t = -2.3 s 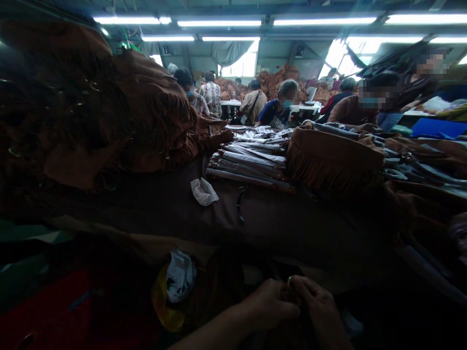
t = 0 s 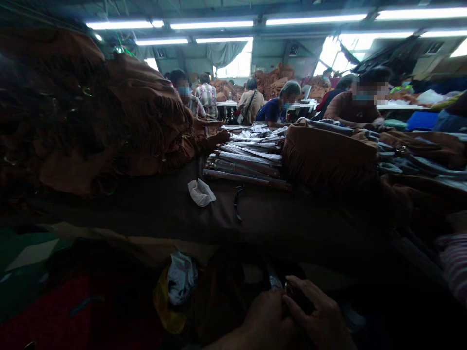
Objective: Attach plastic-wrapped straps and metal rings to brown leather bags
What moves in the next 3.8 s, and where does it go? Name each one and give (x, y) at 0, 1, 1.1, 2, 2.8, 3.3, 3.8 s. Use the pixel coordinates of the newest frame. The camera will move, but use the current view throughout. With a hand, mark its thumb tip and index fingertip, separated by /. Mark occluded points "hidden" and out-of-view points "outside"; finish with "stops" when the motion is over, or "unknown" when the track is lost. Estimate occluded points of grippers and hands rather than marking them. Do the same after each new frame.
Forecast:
brown leather bag: (230, 297) (226, 294) (225, 293) (226, 301) (258, 321) (264, 322) (271, 321)
plastic-wrapped strap: (274, 280) (271, 277) (266, 276) (260, 268) (237, 316) (247, 321) (248, 321)
metal ring: (287, 287) (289, 288) (289, 288) (281, 286) (273, 293) (274, 286) (287, 291)
left hand: (301, 321)/(301, 309) (310, 335)/(303, 303) (307, 334)/(301, 298) (282, 288)/(278, 294) (284, 278)/(272, 291) (276, 278)/(270, 291) (252, 295)/(272, 294)
right hand: (287, 295)/(285, 280) (290, 297)/(288, 279) (289, 298)/(287, 280) (281, 297)/(280, 283) (275, 302)/(272, 286) (276, 294)/(275, 284) (285, 300)/(284, 289)

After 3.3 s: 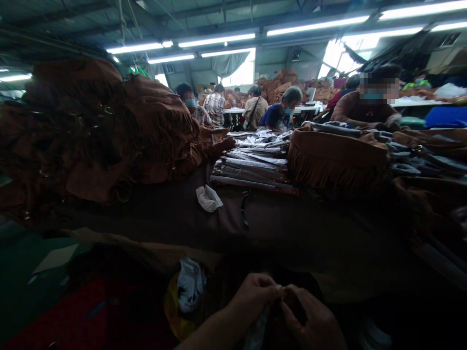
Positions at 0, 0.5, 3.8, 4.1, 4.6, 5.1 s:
brown leather bag: (274, 331) (281, 332) (271, 286) (273, 283) (274, 266) (274, 266)
plastic-wrapped strap: (257, 329) (257, 328) (293, 272) (284, 249) (314, 234) (288, 225)
metal ring: (283, 294) (298, 300) hidden hidden hidden hidden
left hand: (285, 285)/(279, 299) (261, 301)/(281, 302) (282, 264)/(295, 245) (255, 218)/(253, 218) (260, 230)/(260, 233) (251, 240)/(249, 218)
right hand: (285, 302)/(284, 292) (295, 309)/(294, 297) (323, 263)/(315, 261) (329, 261)/(320, 265) (304, 240)/(295, 225) unknown

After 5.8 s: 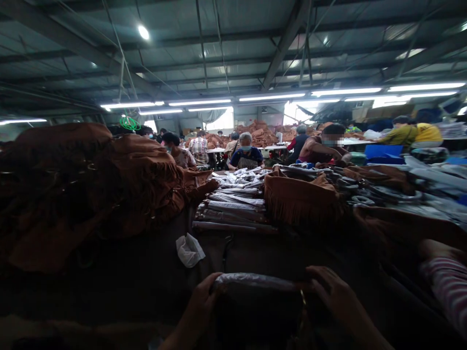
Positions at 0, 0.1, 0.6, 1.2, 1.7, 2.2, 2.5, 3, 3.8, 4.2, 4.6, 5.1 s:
brown leather bag: (259, 326) (259, 326) (259, 326) (259, 326) (275, 335) (269, 341) (269, 344) (268, 345) (264, 349) outside outside outside
plastic-wrapped strap: (259, 281) (260, 278) (256, 261) (249, 257) (223, 257) (222, 257) stops
metal ring: (302, 297) (302, 297) (302, 297) (302, 297) (300, 306) (292, 304) (291, 304) (290, 305) (285, 309) (283, 311) (279, 320) (275, 329)
left hand: (225, 282)/(228, 276) (223, 279)/(226, 274) (264, 266)/(264, 253) (314, 269)/(306, 274) (301, 279)/(291, 280) (294, 292)/(288, 291) (293, 296)/(286, 293) (292, 295)/(285, 292) (288, 302)/(281, 298) (283, 306)/(278, 300) (278, 313)/(278, 307) (273, 321)/(274, 314)
right hand: (310, 283)/(302, 271) (325, 292)/(313, 276) (313, 278)/(306, 273) (318, 273)/(315, 266) (304, 303)/(300, 295) (295, 309)/(291, 300) (294, 309)/(290, 301) (292, 311)/(291, 304) (286, 317)/(285, 311) (283, 318)/(281, 311) (280, 328)/(278, 318) (278, 341)/(276, 329)

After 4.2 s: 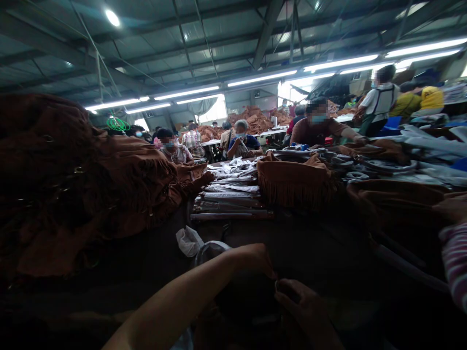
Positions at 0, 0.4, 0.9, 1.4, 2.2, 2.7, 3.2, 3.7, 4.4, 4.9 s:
brown leather bag: (252, 323) (250, 327) (242, 338) (244, 339) outside outside outside outside outside outside
plastic-wrapped strap: (213, 245) (212, 247) (215, 246) (212, 249) (212, 254) (210, 255) (210, 256) (213, 262) (214, 255) (217, 261)
metal ring: (277, 286) (274, 295) (271, 302) (275, 310) (275, 330) (274, 326) (276, 329) (277, 324) outside (279, 339)
left hand: (276, 282)/(272, 277) (272, 289)/(272, 284) (268, 296)/(268, 290) (273, 307)/(267, 301) (273, 326)/(266, 314) (274, 322)/(264, 312) (272, 335)/(267, 326) (273, 336)/(267, 334) outside/(266, 342) outside/(276, 349)
right hand: (277, 293)/(275, 286) (274, 302)/(273, 293) (273, 312)/(271, 302) (276, 318)/(275, 306) (278, 334)/(275, 328) (276, 336)/(272, 324) (276, 340)/(275, 328) (280, 333)/(273, 311) (271, 348)/outside (275, 342)/outside

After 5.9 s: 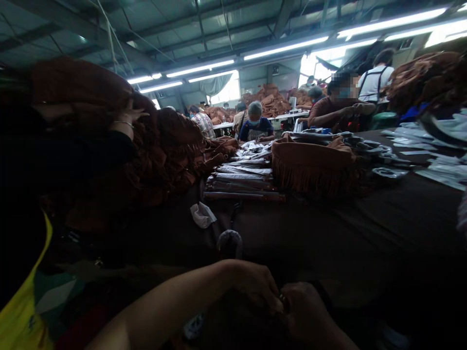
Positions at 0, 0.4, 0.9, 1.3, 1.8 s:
left hand: (282, 319)/(278, 312) (295, 317)/(279, 309) (281, 312)/(274, 300) (285, 318)/(271, 311) (282, 323)/(270, 320)
right hand: (281, 308)/(285, 315) (279, 298)/(288, 311) (277, 284)/(278, 294) (273, 303)/(278, 306) (285, 307)/(290, 319)

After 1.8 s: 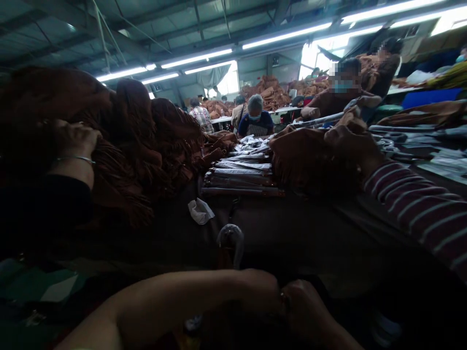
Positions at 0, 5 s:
left hand: (280, 319)/(268, 317) (214, 255)/(210, 247)
right hand: (283, 304)/(288, 315) (276, 223)/(276, 225)

